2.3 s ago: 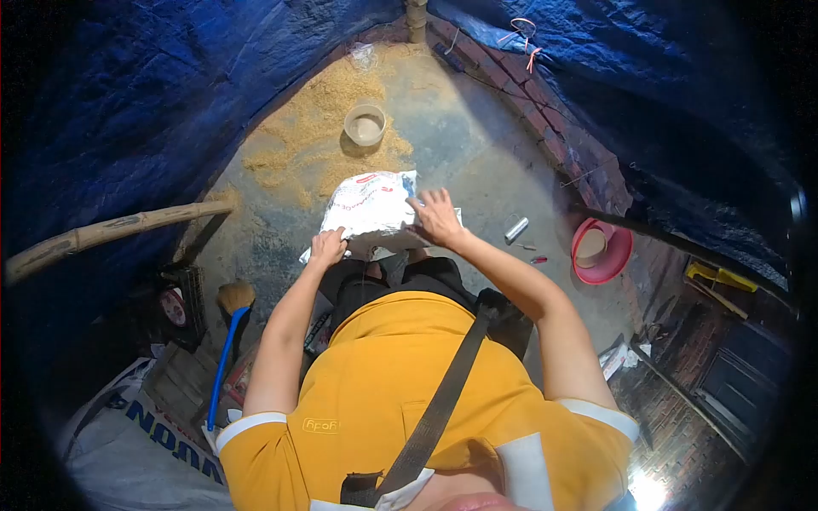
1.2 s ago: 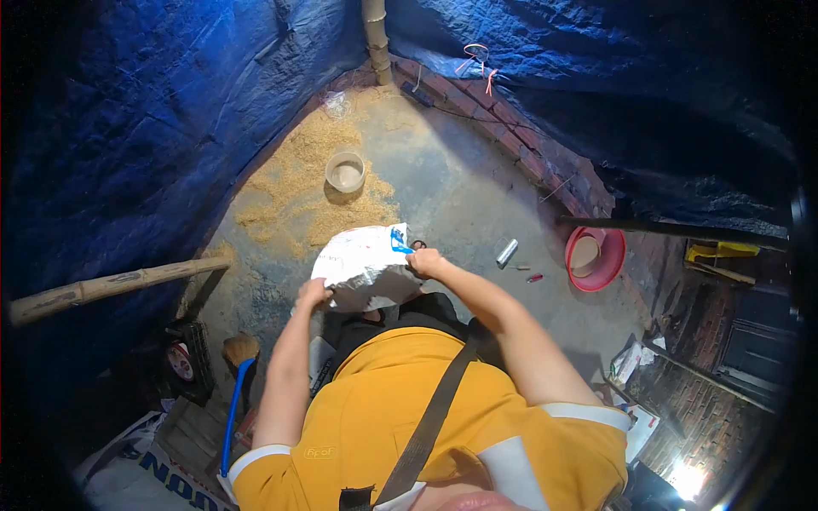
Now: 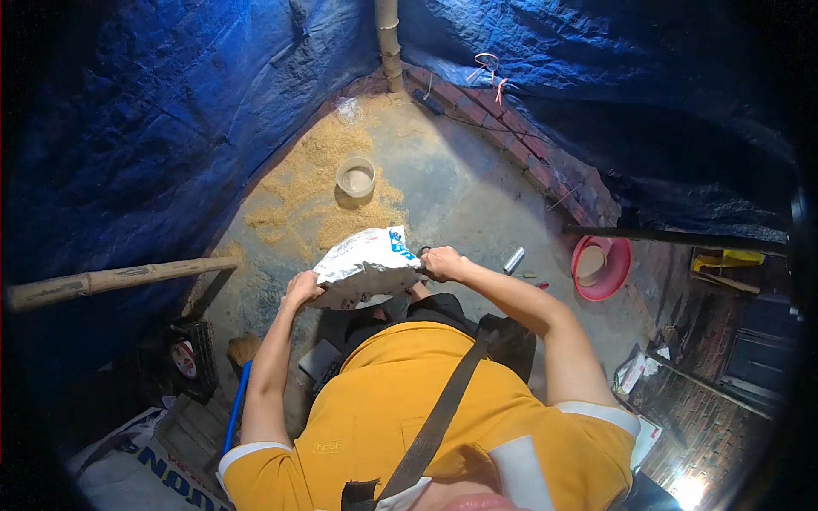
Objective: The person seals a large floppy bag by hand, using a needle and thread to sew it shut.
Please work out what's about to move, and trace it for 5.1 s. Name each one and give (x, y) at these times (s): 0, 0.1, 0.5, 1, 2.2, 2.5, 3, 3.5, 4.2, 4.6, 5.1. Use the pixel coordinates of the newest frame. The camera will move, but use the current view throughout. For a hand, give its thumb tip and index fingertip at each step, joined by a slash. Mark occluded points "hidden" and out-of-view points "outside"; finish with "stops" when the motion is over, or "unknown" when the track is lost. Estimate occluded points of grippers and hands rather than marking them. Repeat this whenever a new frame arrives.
left hand: (321, 292)/(317, 284) (317, 289)/(314, 283) (331, 297)/(322, 284) (368, 285)/(360, 261) (360, 285)/(355, 279) (348, 288)/(345, 273) (332, 310)/(330, 303) (315, 280)/(313, 271) (325, 304)/(317, 296) (303, 285)/(305, 278) (313, 290)/(313, 282)
right hand: (429, 267)/(432, 267) (433, 263)/(438, 259) (419, 264)/(419, 259) (401, 269)/(394, 256) (407, 277)/(409, 277) (418, 267)/(416, 266) (424, 276)/(429, 277) (418, 264)/(428, 258) (423, 273)/(426, 273) (422, 263)/(424, 262) (429, 266)/(427, 263)

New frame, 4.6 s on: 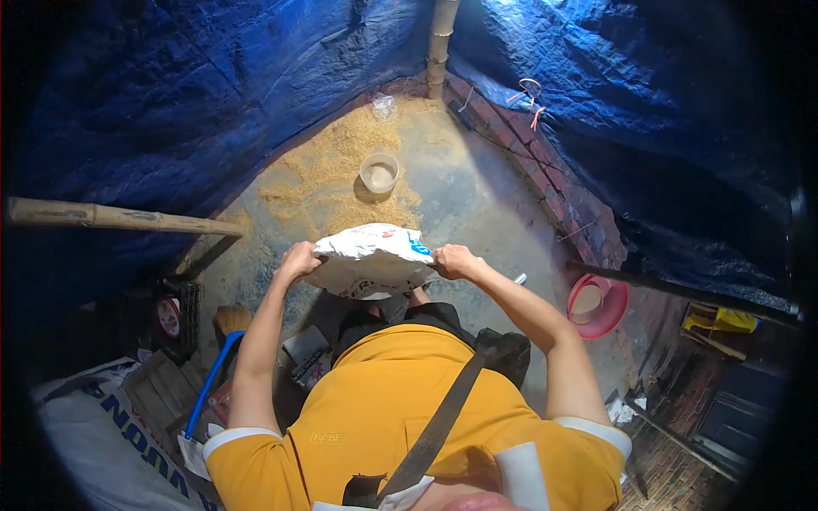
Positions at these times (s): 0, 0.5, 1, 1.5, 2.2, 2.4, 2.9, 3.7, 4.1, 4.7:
left hand: (316, 263)/(319, 256) (324, 269)/(325, 262) (329, 273)/(327, 265) (341, 263)/(338, 255) (384, 284)/(379, 264) (372, 282)/(369, 276) (371, 278)/(369, 272) (360, 275)/(356, 257) (320, 296)/(313, 279) (335, 266)/(337, 259)
right hand: (438, 264)/(440, 264) (443, 269)/(441, 266) (434, 264)/(435, 265) (446, 253)/(448, 252) (423, 265)/(422, 253) (430, 276)/(432, 276) (424, 270)/(425, 271) (416, 258)/(415, 250) (405, 265)/(402, 257) (444, 255)/(449, 257)

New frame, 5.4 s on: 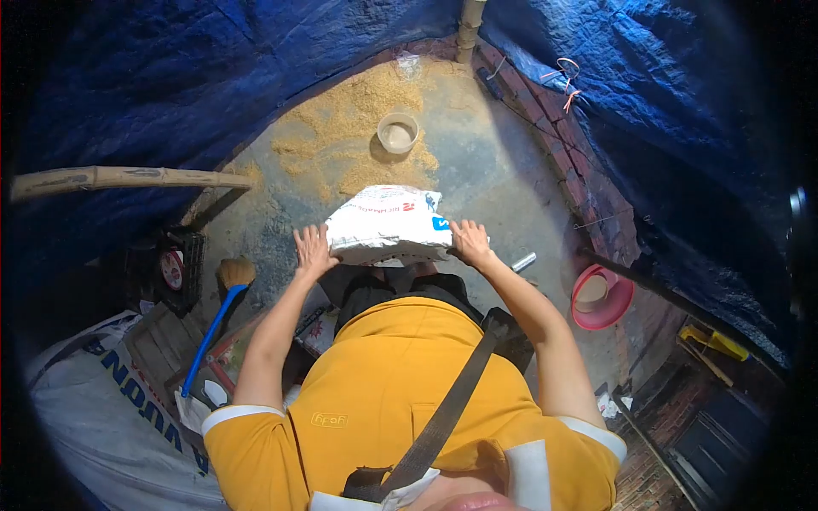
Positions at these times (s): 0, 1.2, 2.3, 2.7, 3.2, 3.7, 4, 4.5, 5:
white printed sack: (387, 225) (428, 206) (420, 211) (409, 206) (405, 213) (413, 215) (411, 220) (416, 217) (410, 212)
left hand: (335, 257)/(325, 226) (379, 221)/(377, 214) (367, 229)/(369, 218) (348, 210)/(353, 198) (339, 226)/(333, 215) (396, 234)/(402, 209) (380, 233)/(378, 218) (400, 245)/(405, 218) (391, 235)/(389, 232)
right hand: (456, 235)/(453, 225) (495, 228)/(495, 226) (464, 233)/(467, 233) (457, 216)/(465, 216) (458, 235)/(468, 217) (462, 234)/(468, 216) (473, 238)/(469, 220) (475, 246)/(474, 239) (464, 249)/(466, 251)

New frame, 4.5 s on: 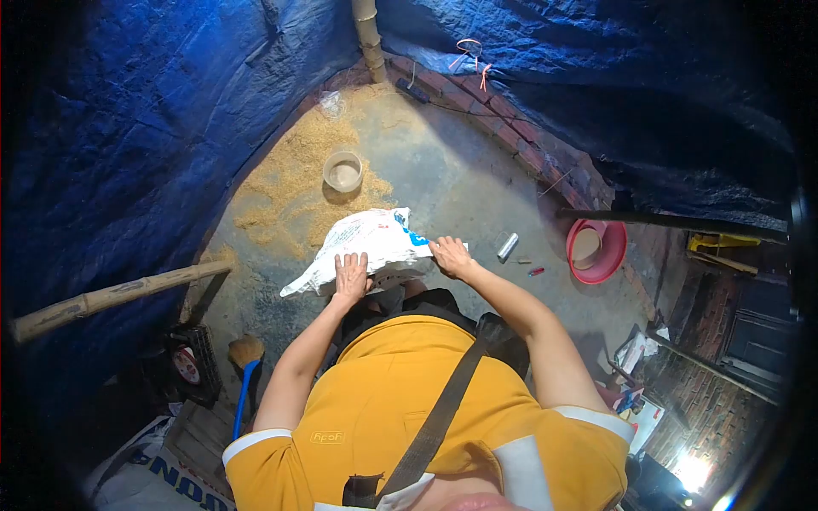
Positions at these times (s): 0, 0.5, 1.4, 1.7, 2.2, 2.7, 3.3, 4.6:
white printed sack: (373, 249) (368, 246) (365, 251) (357, 258) (356, 259) (357, 261) (345, 264) (349, 271)
left hand: (369, 279)/(364, 253) (358, 273)/(357, 271) (349, 284)/(340, 260) (330, 304)/(320, 282) (327, 284)/(327, 280) (330, 290)/(327, 287) (322, 301)/(312, 278) (328, 308)/(315, 299)
right hand: (438, 254)/(435, 248) (430, 261)/(433, 262) (429, 249)/(426, 234) (413, 261)/(406, 253) (427, 256)/(430, 256) (420, 263)/(423, 261) (387, 266)/(376, 256) (392, 284)/(380, 266)

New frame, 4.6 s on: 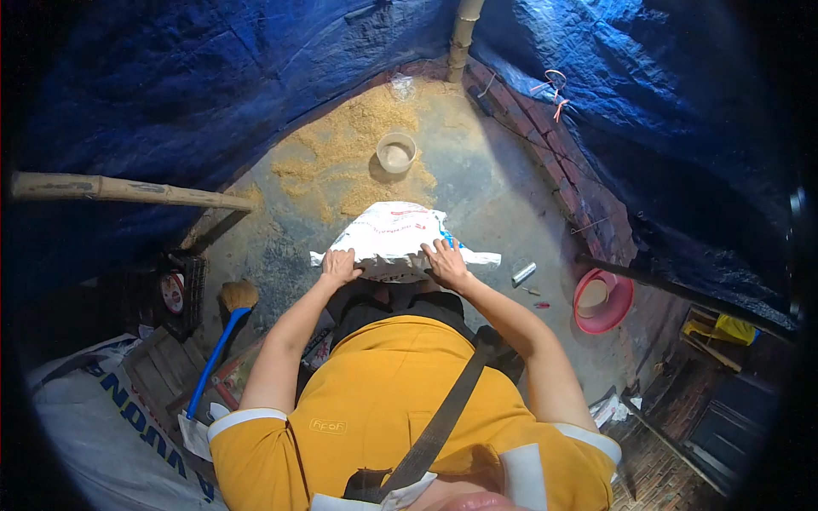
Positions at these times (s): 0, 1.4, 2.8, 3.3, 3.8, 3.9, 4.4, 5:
white printed sack: (394, 240) (404, 238) (402, 232) stops
left hand: (359, 270)/(349, 258) (360, 254)/(348, 251) (358, 250)/(351, 245) (342, 234)/(338, 231) (373, 254)/(373, 211) (403, 265)/(406, 224) (395, 249)/(392, 243) (398, 253)/(396, 247)
right hand: (432, 265)/(426, 245) (467, 247)/(466, 243) (461, 250)/(462, 247) (473, 236)/(475, 236) (474, 245)/(475, 237) (471, 244)/(469, 236) (469, 253)/(468, 254) (469, 254)/(468, 254)

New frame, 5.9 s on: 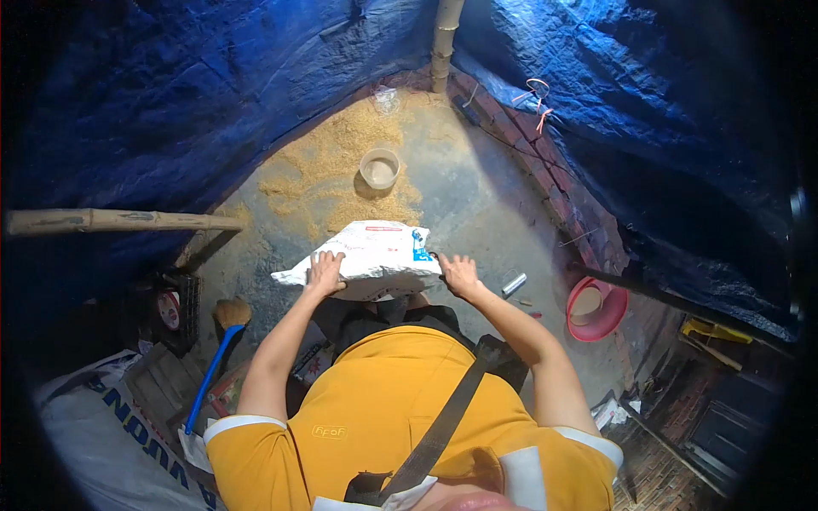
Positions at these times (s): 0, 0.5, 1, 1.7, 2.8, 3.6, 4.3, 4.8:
white printed sack: (374, 258) (359, 266) (353, 267) (360, 263) (380, 264) (391, 257) (391, 255) (381, 256)
left hand: (343, 285)/(342, 259) (325, 298)/(320, 289) (312, 285)/(312, 279) (321, 277)/(318, 271) (337, 269)/(328, 270) (340, 257)/(339, 262) (341, 260)/(333, 262) (328, 286)/(322, 263)
right hand: (449, 270)/(445, 256) (408, 285)/(407, 279) (414, 286)/(415, 282) (418, 266)/(425, 260) (440, 272)/(445, 269) (460, 270)/(464, 265) (455, 264)/(462, 257) (452, 265)/(457, 257)

